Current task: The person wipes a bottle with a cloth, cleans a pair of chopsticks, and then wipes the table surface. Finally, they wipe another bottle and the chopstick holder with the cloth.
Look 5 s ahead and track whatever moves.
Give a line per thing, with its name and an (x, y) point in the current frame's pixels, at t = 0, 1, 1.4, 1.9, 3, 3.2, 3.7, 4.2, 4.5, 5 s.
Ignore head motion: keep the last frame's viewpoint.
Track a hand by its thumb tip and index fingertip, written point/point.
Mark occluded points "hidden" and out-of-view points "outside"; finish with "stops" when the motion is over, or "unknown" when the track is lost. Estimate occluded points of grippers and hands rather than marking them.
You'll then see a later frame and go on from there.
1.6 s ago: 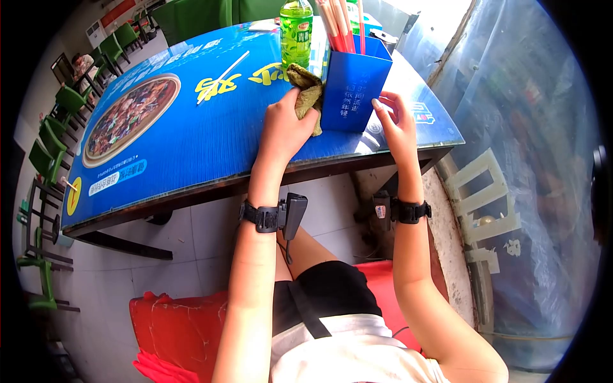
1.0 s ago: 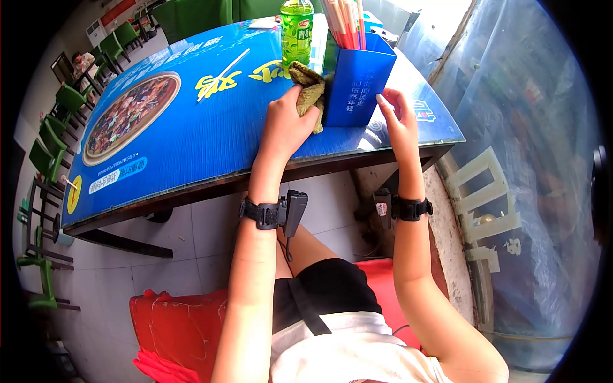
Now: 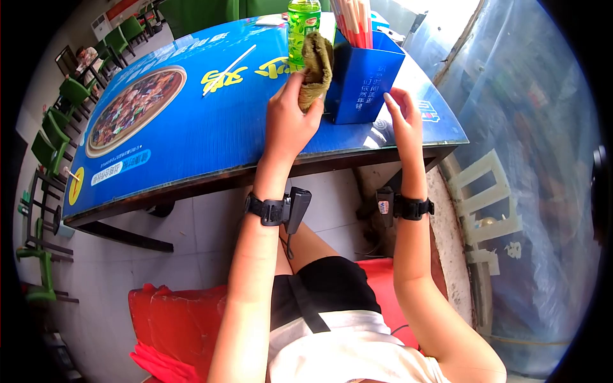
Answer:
olive green cloth: (317, 67) (326, 87) (336, 83) (321, 88) (326, 87) (329, 87) stops
blue chopstick holder: (367, 80) (371, 75) (375, 73) (370, 73) (383, 73) (401, 65) (397, 46) (414, 50) (413, 51) (409, 53)
left hand: (322, 97)/(314, 80) (329, 110)/(323, 92) (333, 109)/(328, 91) (327, 109)/(322, 96) (325, 107)/(316, 97) (328, 108)/(317, 99) (330, 112)/(320, 101) stops
right hand: (386, 96)/(387, 90) (389, 94)/(388, 89) (402, 97)/(398, 83) (401, 70)/(408, 64) (394, 46)/(425, 34) (408, 40)/(433, 33) (402, 18)/(420, 19) (412, 23)/(432, 29) (412, 24)/(433, 29) (407, 14)/(429, 11)

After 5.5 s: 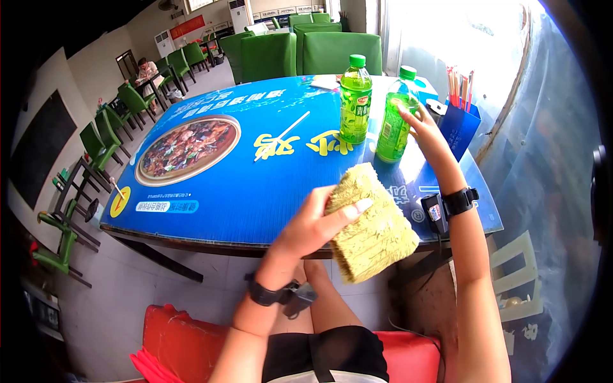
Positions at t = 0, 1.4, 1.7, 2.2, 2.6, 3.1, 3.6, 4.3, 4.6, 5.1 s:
olive green cloth: (372, 225) (300, 122) (327, 125) (304, 155) (296, 164) (322, 148) (354, 145) (334, 149) (334, 156) (342, 190)
green tea bottle: (397, 119) (365, 182) (359, 198) (365, 197) (363, 199) (361, 167) (383, 139) (358, 138) (356, 151) (361, 198)
left hand: (364, 201)/(366, 191) (288, 100)/(300, 98) (309, 115)/(322, 102) (320, 127)/(322, 128) (316, 129)/(322, 137) (325, 124)/(340, 122) (334, 126)/(354, 112) (357, 154)/(348, 121) (354, 148)/(358, 129) (365, 173)/(374, 169)
right hand: (400, 109)/(405, 100) (354, 163)/(338, 164) (354, 173)/(332, 177) (348, 171)/(341, 178) (348, 176)/(343, 180) (362, 151)/(345, 145) (381, 121)/(364, 119) (363, 146)/(361, 127) (364, 146)/(353, 127) (391, 116)/(376, 121)

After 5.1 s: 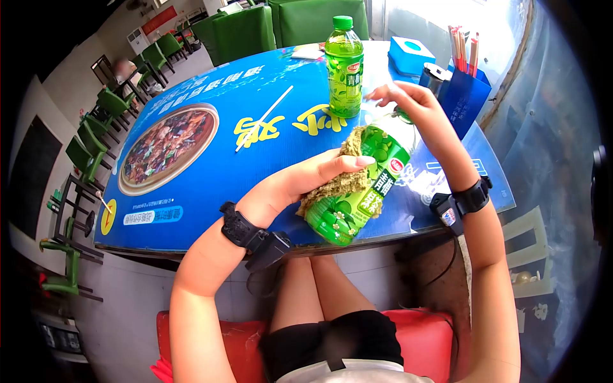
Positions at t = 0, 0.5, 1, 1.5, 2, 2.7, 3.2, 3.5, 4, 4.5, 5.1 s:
olive green cloth: (340, 182) (322, 167) (304, 151) (269, 96) (267, 103) (306, 116) (258, 102) (257, 110) (294, 127) (298, 123) (284, 180)
green tea bottle: (362, 182) (324, 119) (288, 98) (323, 122) (321, 126) (330, 126) (321, 124) (317, 91) (320, 90) (329, 78) (342, 72)
left hand: (367, 161)/(375, 151) (292, 103)/(323, 99) (264, 82)/(305, 71) (243, 74)/(279, 65) (256, 81)/(286, 83) (311, 96)/(304, 90) (228, 74)/(270, 70) (216, 87)/(255, 74) (243, 86)/(287, 77) (265, 88)/(299, 83) (295, 161)/(283, 174)
right hand: (393, 86)/(374, 91) (388, 89)/(371, 93) (356, 141)/(347, 124) (367, 157)/(366, 143) (370, 155)/(369, 141) (373, 151)/(373, 142) (369, 150)/(366, 138) (360, 144)/(364, 137) (358, 151)/(364, 151) (366, 135)/(371, 137) (376, 125)/(380, 127)

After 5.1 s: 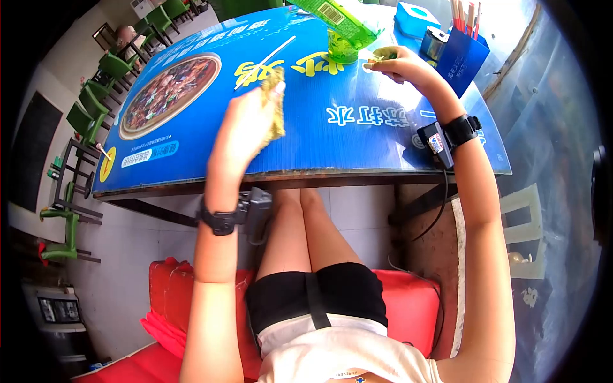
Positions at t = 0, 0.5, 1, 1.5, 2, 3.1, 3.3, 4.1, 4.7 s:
olive green cloth: (274, 103) (429, 227) (227, 138) (237, 142) (231, 148) (229, 145) (228, 72) (280, 82) (263, 90)
green tea bottle: (340, 19) (347, 11) (366, 73) (393, 20) (397, 33) (391, 28) stops
pair of wooden chopsticks: (266, 61) (266, 61) (266, 61) (266, 61) (266, 61) (289, 66) (333, 63) (321, 71) (318, 54)
left hand: (285, 84)/(275, 100) (418, 232)/(428, 209) (198, 115)/(210, 115) (214, 121)/(219, 115) (211, 124)/(216, 120) (205, 119)/(205, 102) (192, 47)/(210, 29) (259, 52)/(274, 54) (272, 72)/(284, 71)
right hand: (369, 66)/(374, 69) (378, 66)/(373, 67) (420, 13)/(400, 20) outside outside (267, 65)/(273, 66) (306, 37)/(307, 47) (327, 42)/(318, 49) (345, 17)/(314, 37)

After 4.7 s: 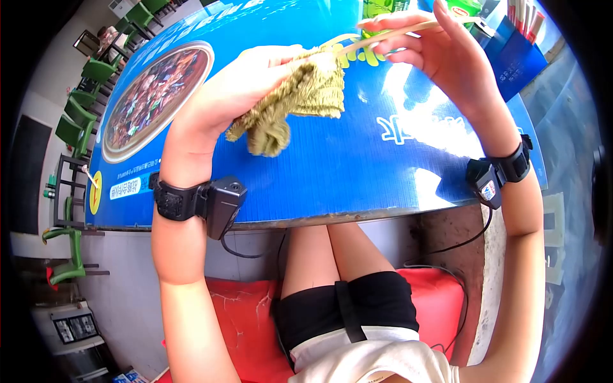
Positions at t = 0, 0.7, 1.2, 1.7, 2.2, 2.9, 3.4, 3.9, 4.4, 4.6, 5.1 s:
olive green cloth: (292, 98) (282, 107) (292, 98) (299, 109) (302, 103) (333, 89) (302, 105) (315, 66) (313, 94) (327, 119) (347, 102)
pair of wooden chopsticks: (369, 41) (349, 65) (347, 61) (350, 72) (346, 68) (383, 29) (385, 50) (394, 15) (389, 67) (385, 68) (384, 45)
left hand: (309, 70)/(320, 66) (302, 70)/(309, 73) (320, 61)/(320, 71) (320, 71)/(330, 73) (327, 61)/(323, 79) (315, 63)/(356, 77) (298, 57)/(319, 57) (282, 32)/(299, 28) (236, 35)/(286, 30) (260, 7)/(276, 17) (341, 103)/(357, 41)
right hand: outside/(382, 19) (388, 61)/(398, 69) (378, 68)/(378, 65) (378, 71)/(397, 75) (365, 73)/(378, 82) (407, 17)/(424, 55) (406, 30)/(391, 68) (428, 7)/(413, 27) (411, 24)/(407, 61) (397, 39)/(390, 72) (406, 22)/(392, 42)

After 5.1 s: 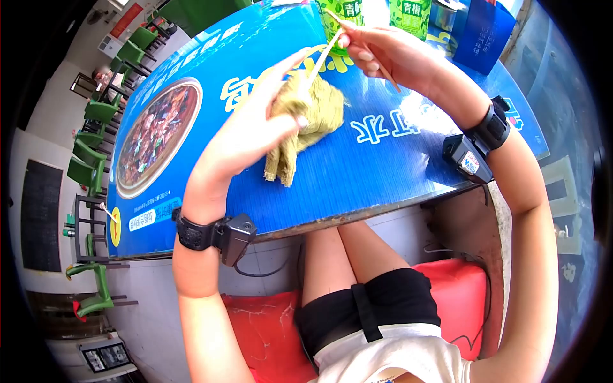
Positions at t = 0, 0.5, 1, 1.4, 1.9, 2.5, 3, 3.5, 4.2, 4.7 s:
olive green cloth: (306, 117) (260, 90) stops
pair of wooden chopsticks: (340, 52) (311, 87) (310, 109) (324, 117) (307, 102) (295, 112) (306, 110) (299, 99) (282, 86) (310, 90)
left hand: (300, 119)/(306, 58) (237, 57)/(263, 55) (306, 98)/(325, 117) (321, 112)/(337, 130) (312, 88)/(331, 101) (303, 94)/(309, 116) (310, 101)/(328, 109) (296, 88)/(322, 89) (275, 68)/(306, 77) (309, 93)/(313, 108)
right hand: (348, 25)/(340, 48) (331, 54)/(323, 86) (318, 75)/(321, 95) (318, 57)/(332, 88) (341, 30)/(332, 57) (327, 53)/(305, 52) (333, 44)/(307, 56) (340, 29)/(304, 50) (340, 22)/(292, 70) (320, 68)/(327, 80)

